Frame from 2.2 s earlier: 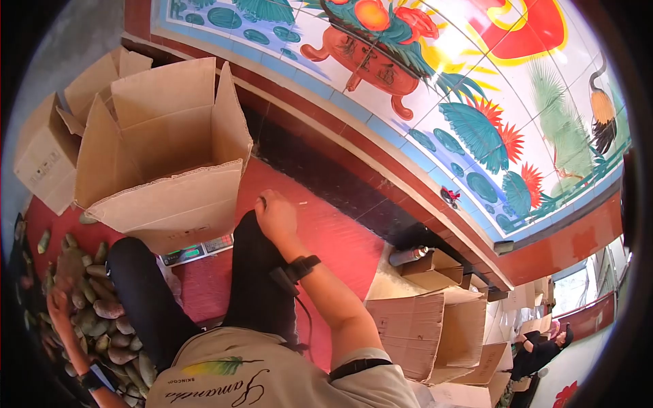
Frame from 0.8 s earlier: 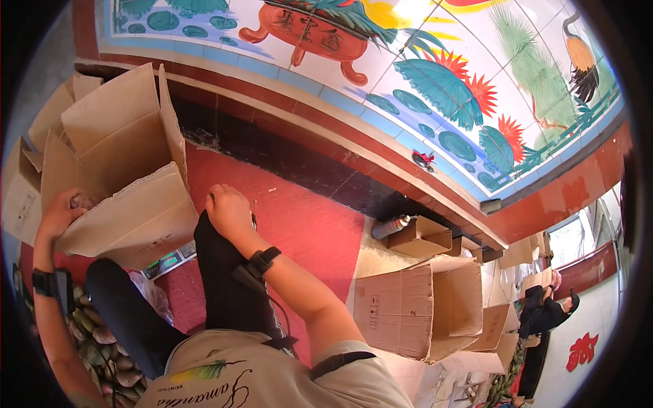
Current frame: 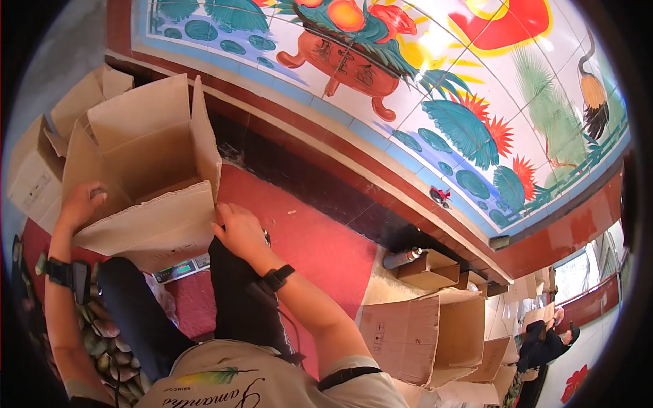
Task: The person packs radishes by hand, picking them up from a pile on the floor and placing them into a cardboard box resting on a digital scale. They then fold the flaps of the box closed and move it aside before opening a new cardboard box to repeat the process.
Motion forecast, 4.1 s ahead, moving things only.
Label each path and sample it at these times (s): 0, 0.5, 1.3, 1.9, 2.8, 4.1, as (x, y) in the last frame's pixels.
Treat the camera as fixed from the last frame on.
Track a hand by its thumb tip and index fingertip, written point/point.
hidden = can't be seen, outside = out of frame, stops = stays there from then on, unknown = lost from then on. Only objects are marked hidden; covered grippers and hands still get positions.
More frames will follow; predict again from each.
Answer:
left hand: (102, 197)/(102, 192) (72, 203)/(75, 198) (64, 282)/(62, 279) (115, 343)/(114, 342) (138, 362)/(135, 361) (135, 351)/(131, 349)
right hand: (215, 224)/(221, 208) (220, 223)/(225, 211) (226, 220)/(231, 210) (225, 221)/(231, 211) (230, 219)/(231, 211) (230, 218)/(232, 212)

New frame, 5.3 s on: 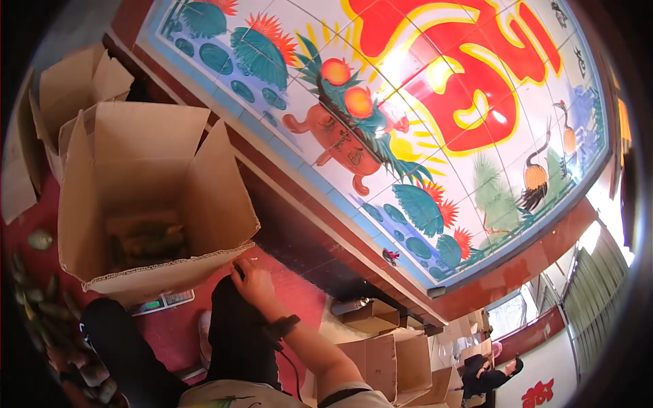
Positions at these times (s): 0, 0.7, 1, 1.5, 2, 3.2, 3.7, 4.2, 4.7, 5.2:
plump pink-purple radish: hidden hidden hidden (59, 338) (39, 222) hidden hidden hidden hidden hidden
left hand: (59, 349)/(48, 338) (67, 357)/(57, 347) (75, 362)/(65, 349) unknown

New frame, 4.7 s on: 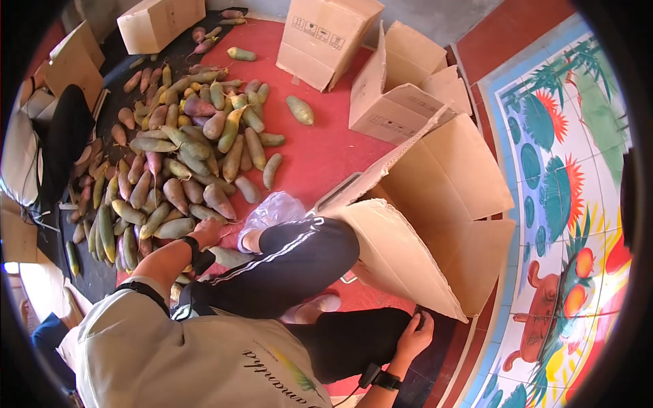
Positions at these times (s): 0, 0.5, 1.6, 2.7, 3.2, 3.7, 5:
tapered grey-purple radish: (218, 201) (222, 203) (228, 217) (431, 216) hidden hidden hidden
left hand: (217, 234)/(218, 225) (213, 206)/(213, 183) (217, 222)/(219, 199) (424, 220)/(442, 184) (431, 210)/(426, 198) (436, 209)/(452, 199) (214, 245)/(210, 239)

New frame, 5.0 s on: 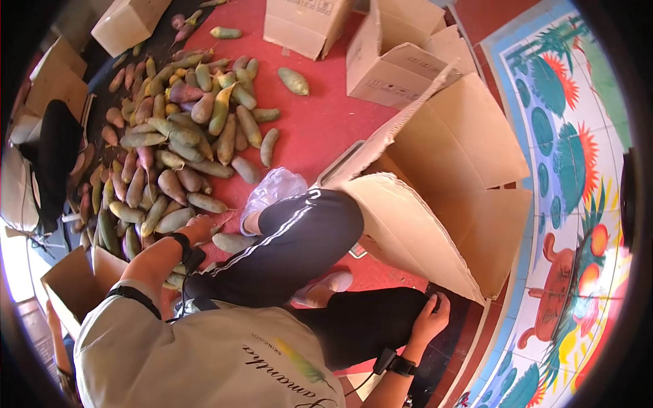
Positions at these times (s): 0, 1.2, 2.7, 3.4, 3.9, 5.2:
green radish with yellow tip: hidden hidden hidden (171, 179) (220, 79) (413, 179)
thick grey-green radish: (234, 243) (225, 236) (210, 177) stops
left hand: (216, 233)/(212, 227) (218, 242)/(211, 233) (175, 202)/(178, 184) (184, 207)/(176, 194) (184, 99)/(168, 87) (446, 172)/(451, 166)

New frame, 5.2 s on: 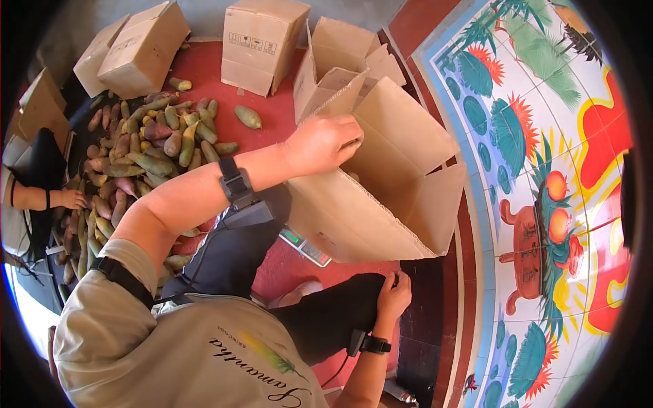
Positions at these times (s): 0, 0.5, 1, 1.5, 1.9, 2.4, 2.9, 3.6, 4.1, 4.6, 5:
green radish with yellow tip: (352, 177) (327, 158) stops
green and yellow radish with thin root: (201, 251) (201, 251) (201, 251) (201, 251) (202, 255) hidden hidden (187, 236) (207, 135) (357, 106) (346, 164)
left hand: (352, 145)/(354, 140) (287, 132)/(292, 106) (193, 211)/(194, 205) (190, 253)/(189, 251) (201, 251)/(205, 243) (212, 242)/(215, 234) (197, 257)/(197, 254) (184, 237)/(176, 234) (188, 130)/(179, 141) (323, 74)/(314, 85) (350, 148)/(345, 140)

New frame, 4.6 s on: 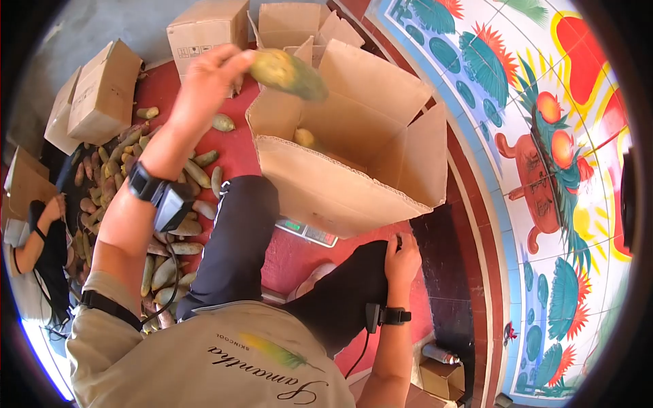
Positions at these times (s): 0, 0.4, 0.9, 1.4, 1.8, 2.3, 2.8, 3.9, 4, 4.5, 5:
green and yellow radish with thin root: (288, 74) (303, 138) hidden hidden hidden hidden hidden hidden hidden hidden hidden
small dusky purple radish: (149, 243) (149, 243) (149, 243) (149, 243) (149, 243) (149, 243) (154, 257) hidden hidden hidden hidden
left hand: (248, 56)/(242, 70) (306, 121)/(299, 114) (219, 128)/(221, 116) (174, 238)/(172, 238) (181, 295)/(183, 289) (187, 303)/(191, 296) (180, 288)/(181, 280) (171, 243)/(162, 235) (170, 242)/(162, 236) (172, 243)/(162, 239) (177, 246)/(166, 238)

